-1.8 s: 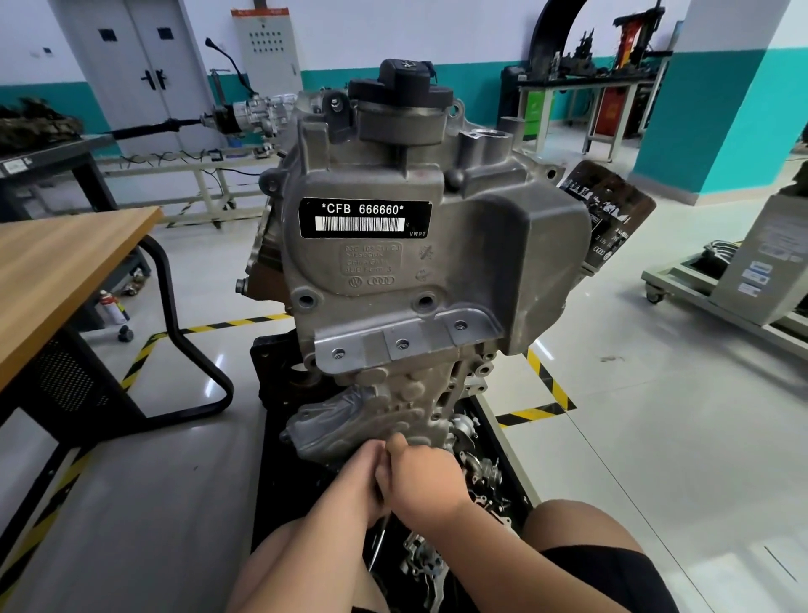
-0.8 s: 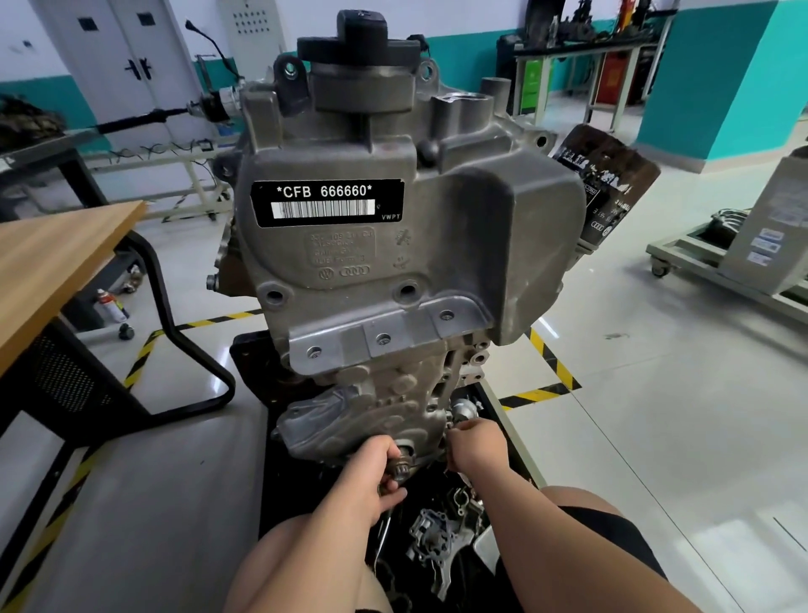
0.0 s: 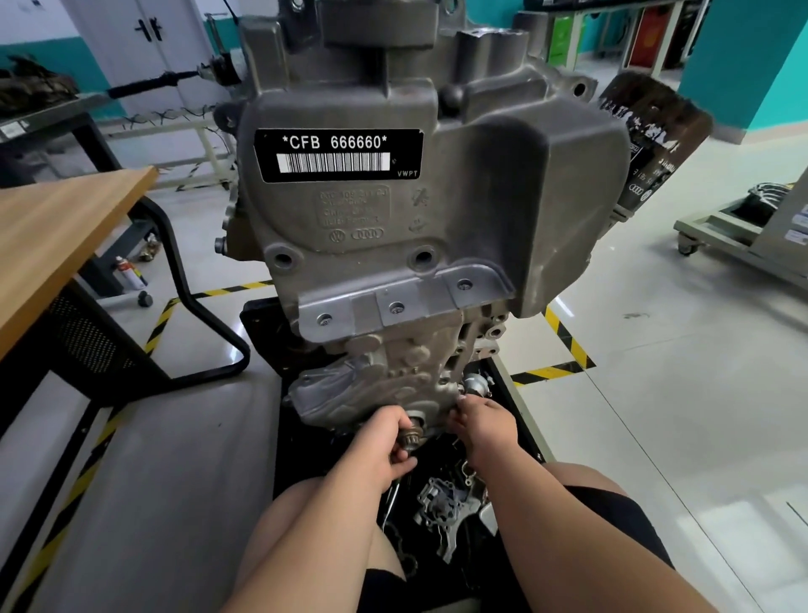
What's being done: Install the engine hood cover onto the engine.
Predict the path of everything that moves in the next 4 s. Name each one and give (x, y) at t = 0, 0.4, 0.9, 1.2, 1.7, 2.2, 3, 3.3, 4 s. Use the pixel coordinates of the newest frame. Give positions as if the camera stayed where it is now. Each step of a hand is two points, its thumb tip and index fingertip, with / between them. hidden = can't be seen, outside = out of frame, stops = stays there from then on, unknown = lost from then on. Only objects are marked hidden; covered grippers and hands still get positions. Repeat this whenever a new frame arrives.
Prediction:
right hand: (457, 404)/(455, 403) (456, 398)/(454, 403) (453, 394)/(454, 405) (458, 390)/(454, 410) (465, 384)/(453, 411) (464, 392)/(453, 409) (464, 402)/(458, 404) (688, 190)/(622, 178) (601, 168)/(602, 184)

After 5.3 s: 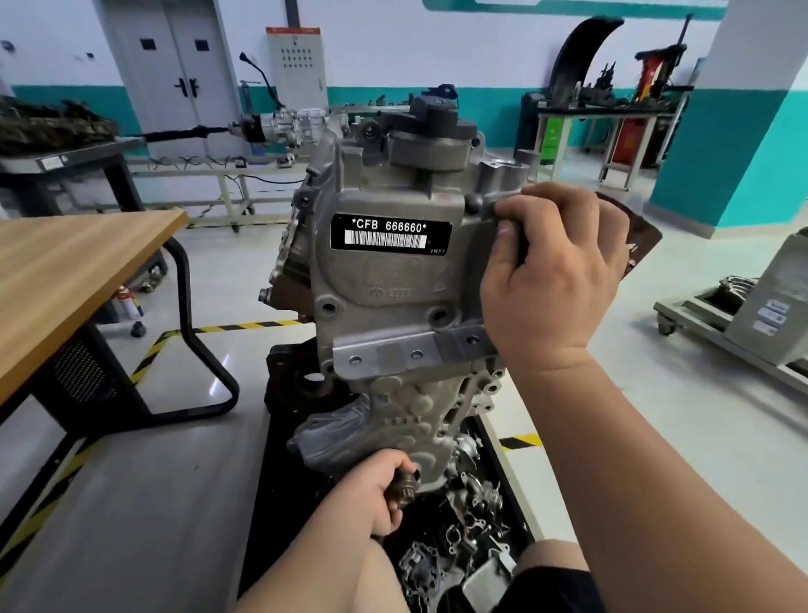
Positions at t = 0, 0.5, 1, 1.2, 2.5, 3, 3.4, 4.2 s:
right hand: (516, 217)/(505, 208) (519, 223)/(506, 215) (574, 375)/(585, 357) (478, 476)/(482, 495) (451, 448)/(445, 466) (450, 452)/(444, 462) (457, 450)/(448, 462) (448, 471)/(436, 477)

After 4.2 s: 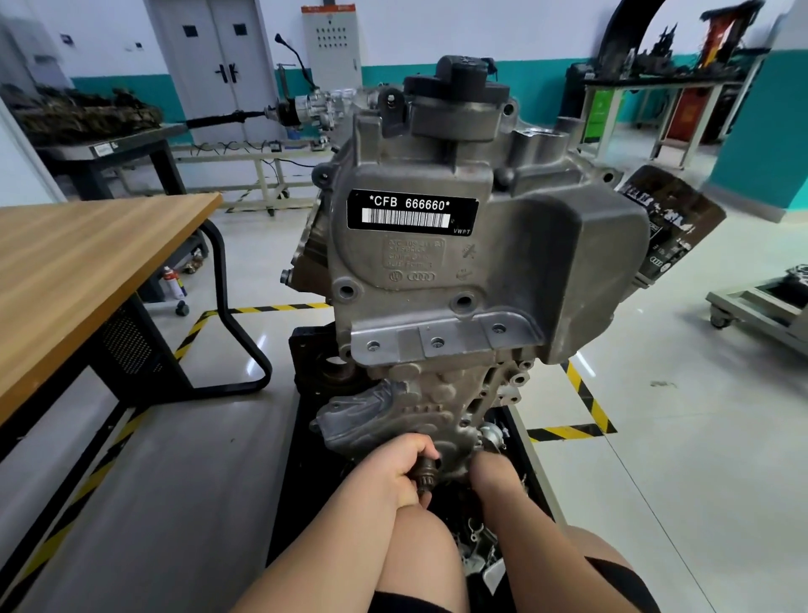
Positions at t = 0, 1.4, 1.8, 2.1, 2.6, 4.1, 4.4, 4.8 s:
small dark metal bolt: hidden hidden hidden (554, 111) (506, 105) hidden hidden hidden
right hand: (471, 461)/(458, 466) (441, 464)/(466, 491) (481, 126)/(461, 132) (573, 92)/(582, 93) (519, 104)/(511, 105) (414, 45)/(391, 66) (405, 51)/(387, 77) (415, 51)/(393, 80)

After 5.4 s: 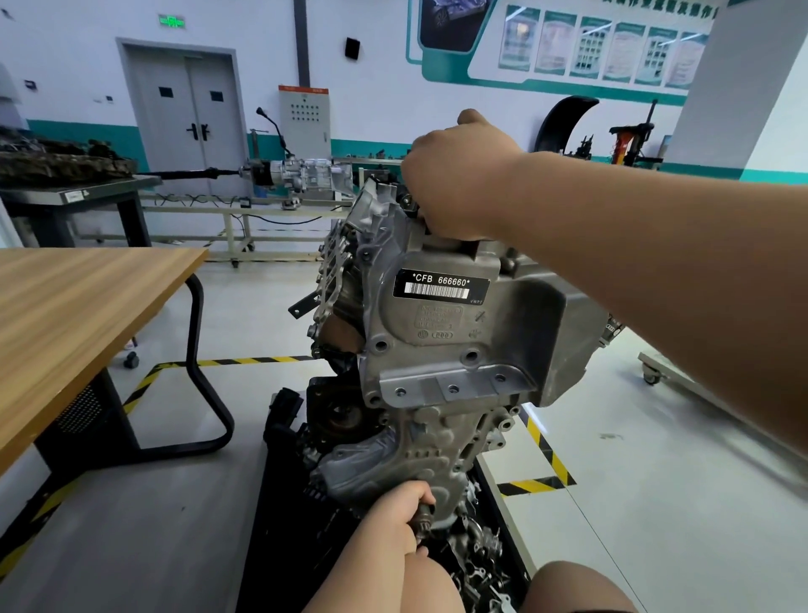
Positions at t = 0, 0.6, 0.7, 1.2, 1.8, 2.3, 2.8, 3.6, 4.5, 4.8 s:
left hand: (441, 508)/(435, 513) (440, 506)/(433, 512) (440, 506)/(433, 510) (440, 506)/(434, 506) (442, 507)/(438, 506) (443, 511)/(436, 510) (443, 508)/(436, 513) (435, 506)/(442, 506) (427, 192)/(436, 200) (435, 207)/(431, 212)
right hand: (445, 184)/(438, 196) (447, 192)/(447, 200) (453, 190)/(454, 199) (460, 190)/(437, 181) (464, 206)/(450, 205) (606, 211)/(597, 171) (466, 220)/(500, 215) (439, 208)/(470, 196) stops

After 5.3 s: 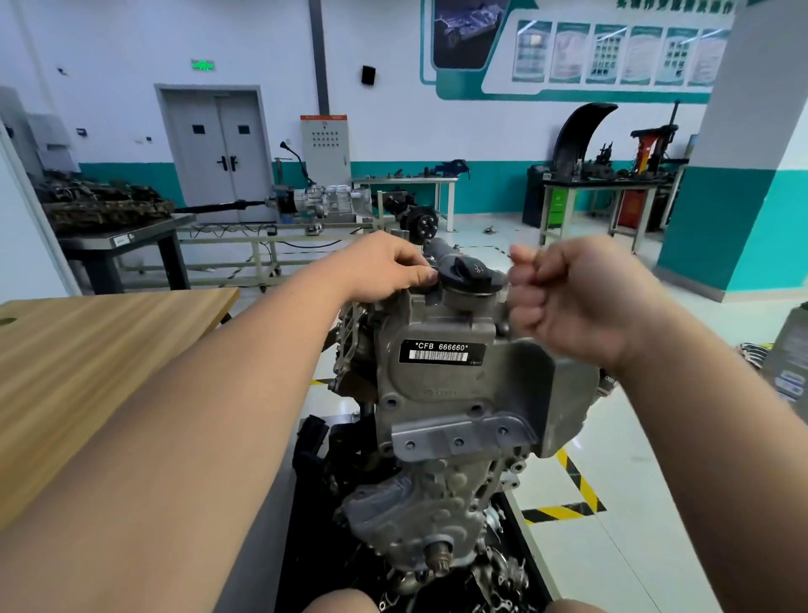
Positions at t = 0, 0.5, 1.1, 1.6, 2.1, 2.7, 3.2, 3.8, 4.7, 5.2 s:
left hand: (435, 271)/(432, 279) (441, 268)/(437, 278) (438, 268)/(432, 282) (437, 266)/(431, 275) (434, 270)/(423, 279) (411, 249)/(425, 269) (416, 251)/(409, 261) (408, 483)/(412, 482) (401, 463)/(403, 465) (401, 464)/(404, 475)
right hand: (526, 287)/(508, 260) (459, 366)/(451, 363) (480, 315)/(481, 322) (509, 303)/(507, 286) (447, 220)/(446, 232) (411, 257)/(421, 250) (393, 273)/(418, 237) (423, 238)/(421, 223) (424, 233)/(422, 232) (425, 233)/(423, 230)

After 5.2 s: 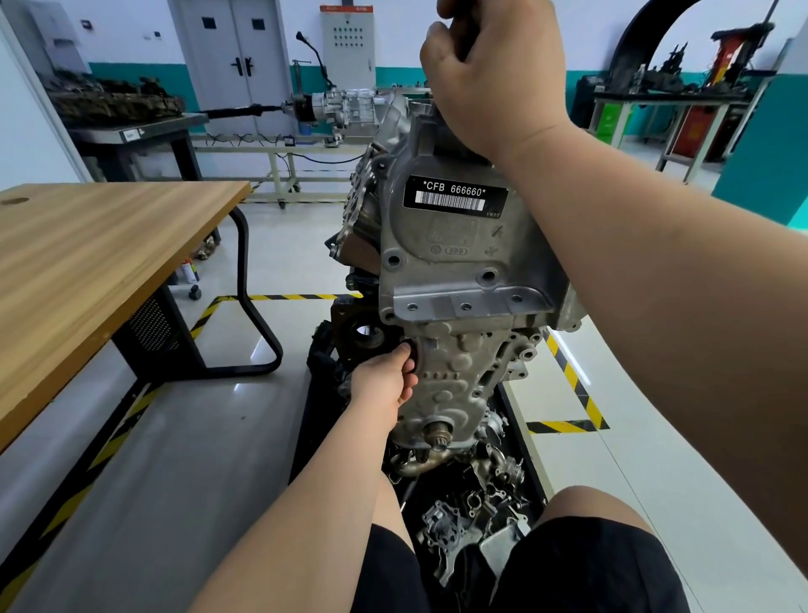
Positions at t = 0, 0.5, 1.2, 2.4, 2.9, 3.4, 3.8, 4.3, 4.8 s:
right hand: (443, 18)/(441, 21) (441, 22)/(440, 34) (444, 18)/(448, 33) (428, 44)/(436, 25) stops

